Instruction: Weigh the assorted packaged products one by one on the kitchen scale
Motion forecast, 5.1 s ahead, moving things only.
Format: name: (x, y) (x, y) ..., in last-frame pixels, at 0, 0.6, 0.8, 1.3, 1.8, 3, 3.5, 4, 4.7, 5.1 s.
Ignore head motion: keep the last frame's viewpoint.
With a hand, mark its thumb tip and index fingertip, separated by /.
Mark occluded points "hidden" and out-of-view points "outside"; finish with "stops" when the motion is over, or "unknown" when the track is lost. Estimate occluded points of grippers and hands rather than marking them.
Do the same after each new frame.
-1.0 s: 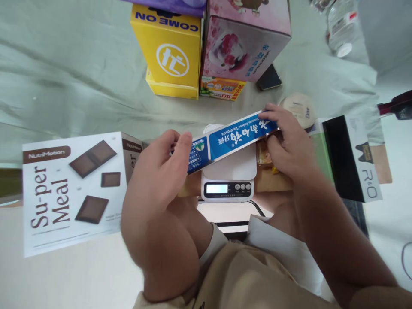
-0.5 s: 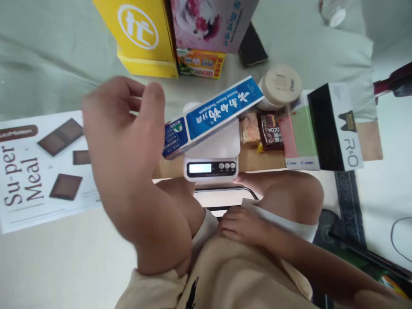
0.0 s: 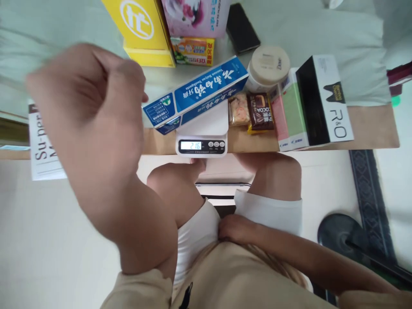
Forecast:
blue Yunnan Baiyao toothpaste box: (196, 97) (196, 97) (196, 97) (196, 97) (196, 97) (188, 105) (289, 105) (378, 104) (305, 100) (304, 101)
silver R&O bamboo charcoal toothpaste box: (327, 100) (327, 100) (327, 100) (327, 100) (327, 100) (327, 100) (327, 100) (327, 100) (328, 82) (329, 79)
left hand: (129, 84)/(145, 96) (163, 124)/(165, 130) (165, 125)/(168, 129) (138, 80)/(147, 87) (160, 102)/(165, 114) (150, 101)/(158, 117) unknown
right hand: (220, 248)/(215, 237) (223, 248)/(217, 237) (219, 232)/(215, 223) (215, 198)/(215, 197) (197, 113)/(198, 96) (200, 120)/(203, 86) unknown

